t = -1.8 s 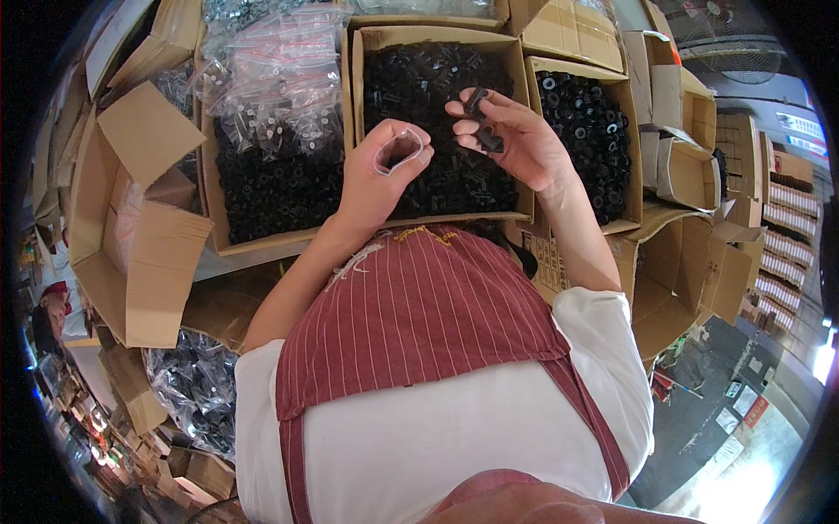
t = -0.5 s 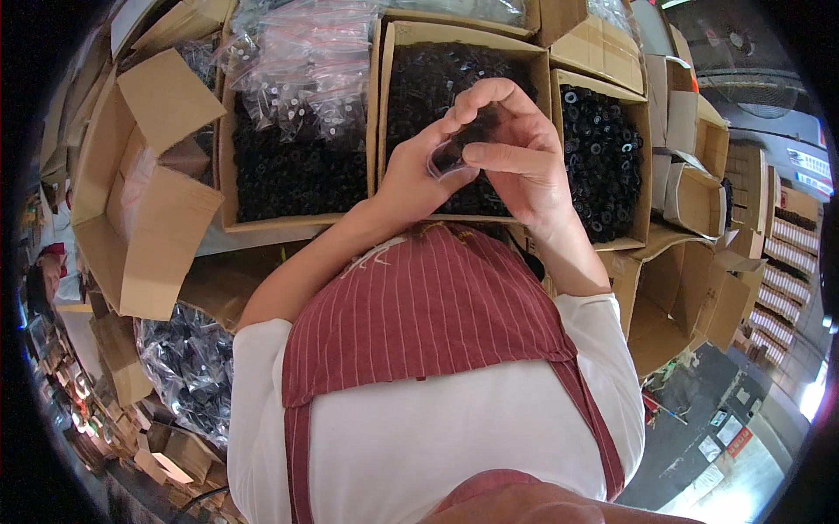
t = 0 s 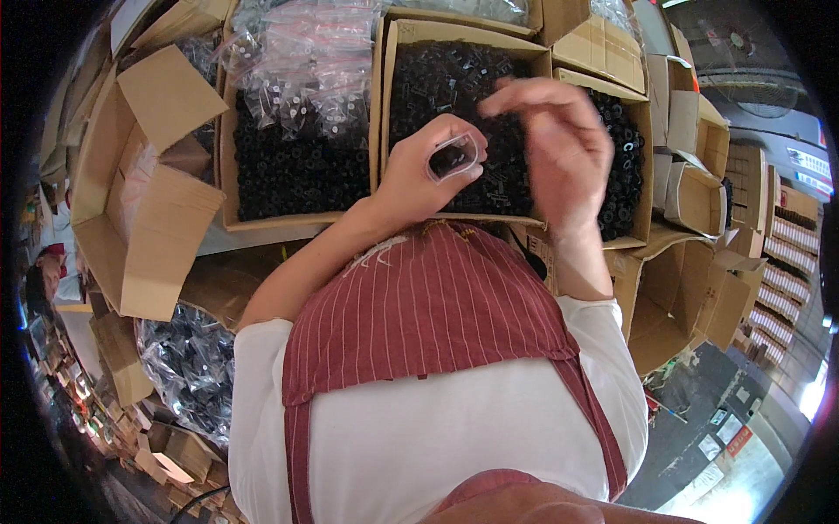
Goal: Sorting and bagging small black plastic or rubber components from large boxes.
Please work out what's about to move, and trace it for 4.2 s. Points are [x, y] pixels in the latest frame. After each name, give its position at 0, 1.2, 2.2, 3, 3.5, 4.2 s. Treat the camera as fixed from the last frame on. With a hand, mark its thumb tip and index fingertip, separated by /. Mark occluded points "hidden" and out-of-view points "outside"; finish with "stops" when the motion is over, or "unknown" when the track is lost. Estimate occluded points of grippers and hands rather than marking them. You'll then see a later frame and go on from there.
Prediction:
small clear zip bag of parts: [452, 157] [432, 146] [463, 173] [467, 168] [470, 167] [458, 159]
handful of black round washers: hidden [613, 182] [524, 146] [515, 140] [521, 123] [581, 145]
left hand: [477, 170]/[479, 140] [459, 153]/[461, 139] [481, 186]/[483, 166] [491, 187]/[491, 142] [490, 182]/[488, 143] [487, 180]/[491, 149]
right hand: [545, 115]/[529, 89] [627, 166]/[613, 154] [540, 159]/[521, 111] [536, 142]/[500, 108] [508, 130]/[493, 102] [556, 147]/[554, 115]

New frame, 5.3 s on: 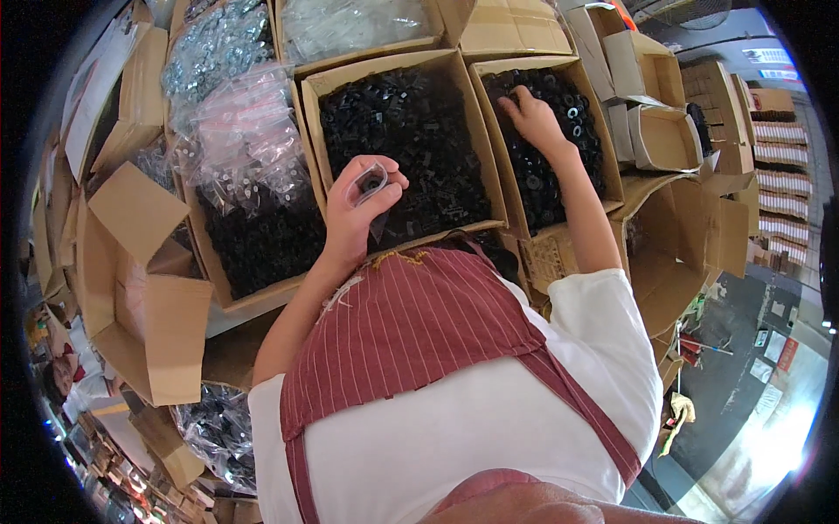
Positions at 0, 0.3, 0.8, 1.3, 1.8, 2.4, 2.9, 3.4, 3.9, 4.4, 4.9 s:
small clear zip bag of parts: [370, 185] [374, 181] [405, 199] [404, 212] [402, 196] [400, 201] [400, 206] [403, 222] [417, 214] [519, 253] hidden
few black round washers: hidden [527, 115] [423, 188] [392, 221] hidden hidden hidden hidden hidden hidden hidden
left hand: [397, 190]/[393, 167] [409, 190]/[406, 165] [432, 215]/[425, 173] [431, 216]/[424, 177] [416, 203]/[416, 162] [374, 177]/[375, 173] [383, 185]/[382, 181] [384, 197]/[382, 197] [334, 182]/[333, 174] [112, 279]/[109, 280] [136, 270]/[133, 265]
right hand: [500, 102]/[513, 96] [531, 96]/[506, 106] [409, 208]/[383, 171] [382, 190]/[357, 191] [432, 184]/[424, 174] [417, 179]/[420, 162] [409, 184]/[408, 179] [412, 200]/[409, 191] [462, 214]/[472, 206] [554, 226]/[549, 216] [514, 185]/[496, 154]

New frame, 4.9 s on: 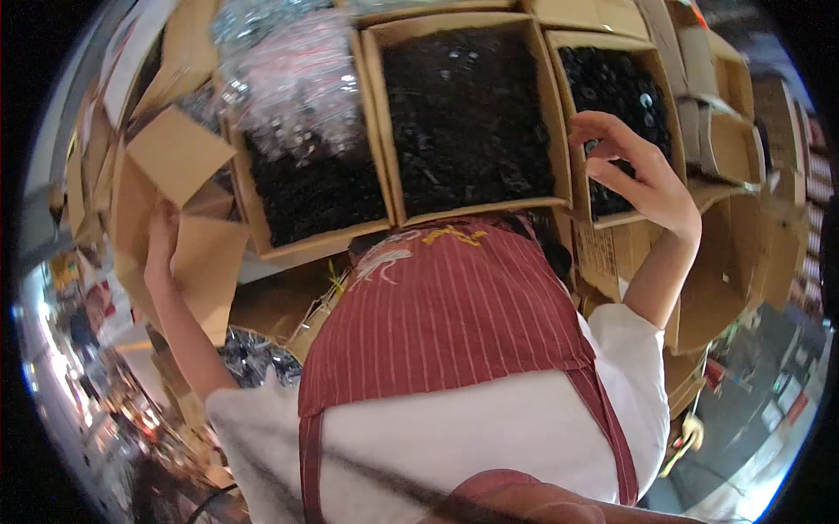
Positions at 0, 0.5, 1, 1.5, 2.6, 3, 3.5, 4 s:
small clear zip bag of parts: hidden hidden [316, 158] [340, 177] [302, 211] [299, 206] [274, 216] [281, 212]
handful of small black rings: hidden hidden hidden hidden hidden hidden [357, 181] [349, 165]
left hand: [176, 209]/[174, 204] [184, 195]/[179, 191] [282, 184]/[258, 153] [350, 169]/[328, 178] [317, 195]/[298, 179] [303, 187]/[291, 175] [279, 196]/[268, 185] [278, 192]/[267, 177]
right hand: [589, 165]/[574, 129] [431, 119]/[415, 102] [346, 140]/[323, 137] [382, 152]/[330, 168] [391, 200]/[376, 188] [379, 208]/[376, 195] [338, 181]/[347, 181] [346, 137]/[328, 158]

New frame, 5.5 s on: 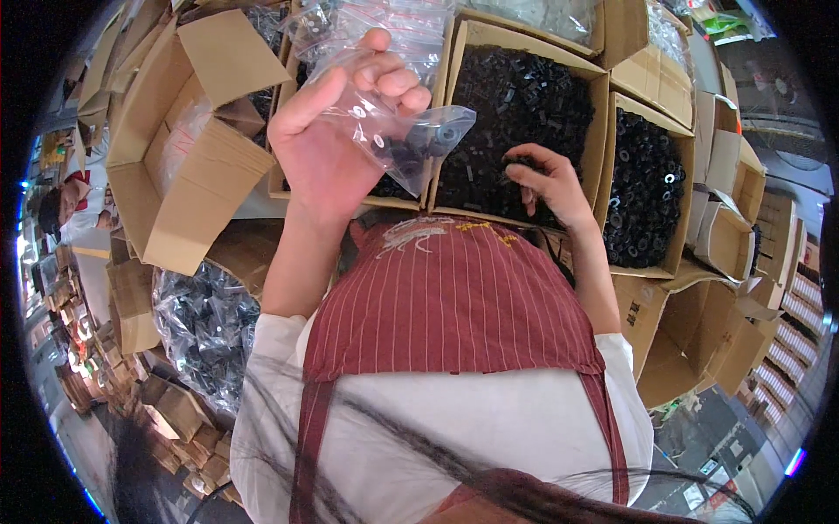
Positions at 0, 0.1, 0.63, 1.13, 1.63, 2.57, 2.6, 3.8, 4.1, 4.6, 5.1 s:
small clear zip bag of parts: [397, 127] [402, 129] [422, 125] [486, 176] [502, 186] [488, 167] [485, 164] [449, 138] [468, 151] [490, 169] [483, 162]
handful of black plastic clips: [524, 165] [534, 155] [546, 147] [550, 170] [547, 187] hidden hidden hidden hidden hidden hidden
small black plastic clip: hidden hidden hidden hidden hidden hidden hidden [490, 159] [527, 137] hidden hidden
left hand: [332, 78]/[377, 36] [344, 77]/[392, 37] [452, 127]/[449, 94] [503, 188]/[516, 154] [518, 205]/[529, 173] [507, 184]/[519, 158] [506, 179]/[516, 153] [472, 149]/[474, 117] [486, 160]/[490, 130] [508, 183]/[520, 155] [510, 187]/[520, 150]
right hand: [511, 171]/[507, 160] [532, 157]/[519, 150] [593, 135]/[534, 115] [564, 196]/[522, 140] [545, 199]/[504, 148] [487, 200]/[495, 168] [486, 202]/[495, 168] [480, 167]/[496, 160] [523, 152]/[519, 129] [571, 152]/[571, 120] [603, 169]/[611, 150]

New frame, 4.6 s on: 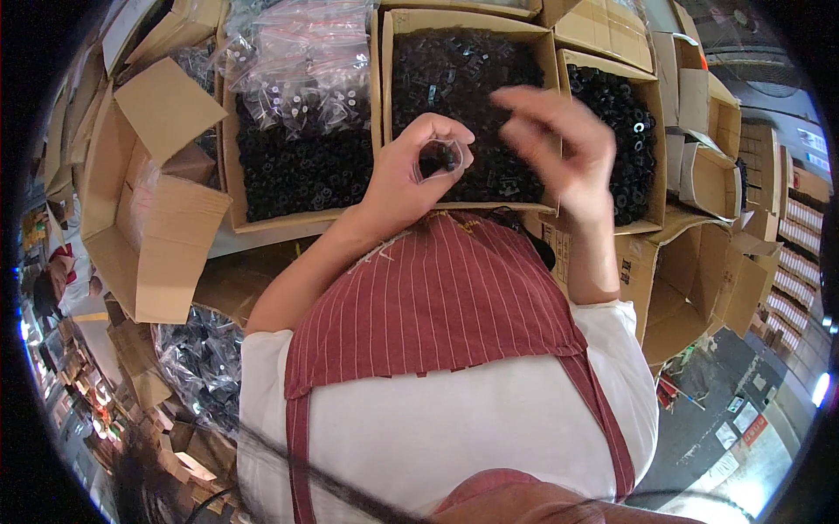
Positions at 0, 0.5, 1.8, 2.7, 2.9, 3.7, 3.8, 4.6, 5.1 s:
small clear zip bag of parts: [439, 160] [429, 155] [415, 149] [411, 149] [411, 147] [472, 158] [473, 155] [449, 139] [445, 110]
handful of black round washers: hidden hidden [606, 150] [607, 145] [604, 144] [502, 136] [489, 139] hidden hidden
left hand: [461, 169]/[467, 138] [462, 174]/[466, 133] [435, 149]/[435, 115] [428, 144]/[430, 114] [429, 145]/[430, 115] [491, 174]/[494, 142] [491, 172]/[494, 139] [438, 108]/[460, 65] [415, 52]/[481, 31]
right hand: [520, 125]/[513, 92] [567, 131]/[572, 110] [639, 148]/[614, 116] [620, 153]/[608, 107] [614, 150]/[603, 102] [522, 160]/[517, 119] [521, 162]/[517, 128] [543, 102]/[510, 94] [487, 128]/[472, 131]

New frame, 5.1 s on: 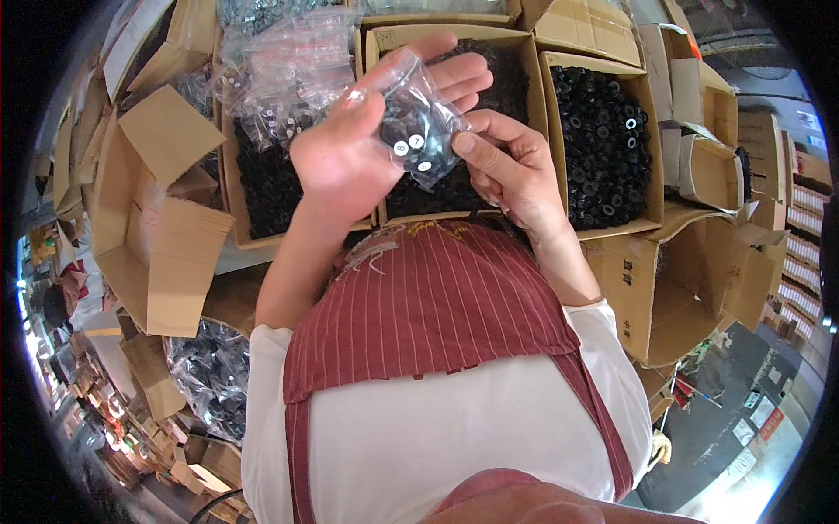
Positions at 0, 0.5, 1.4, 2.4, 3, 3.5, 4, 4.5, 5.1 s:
small clear zip bag of parts: [417, 124] [401, 114] [399, 122] [461, 157] [460, 158] [458, 160] [461, 175] [466, 146] [454, 151]
handful of black round washers: hidden hidden hidden [495, 130] [489, 129] [452, 159] hidden hidden hidden
left hand: [374, 75]/[446, 43] [324, 70]/[410, 38] [326, 79]/[418, 50] [484, 170]/[478, 142] [486, 170]/[480, 138] [481, 176]/[482, 135] [478, 185]/[485, 148] [472, 170]/[477, 125] [451, 136]/[470, 122]
right hand: [461, 138]/[448, 142] [465, 148]/[458, 99] [437, 185]/[398, 134] [519, 139]/[507, 95] [509, 155]/[482, 126] [484, 158]/[467, 126] [469, 163]/[473, 156] [500, 154]/[502, 141] [486, 153]/[484, 130]

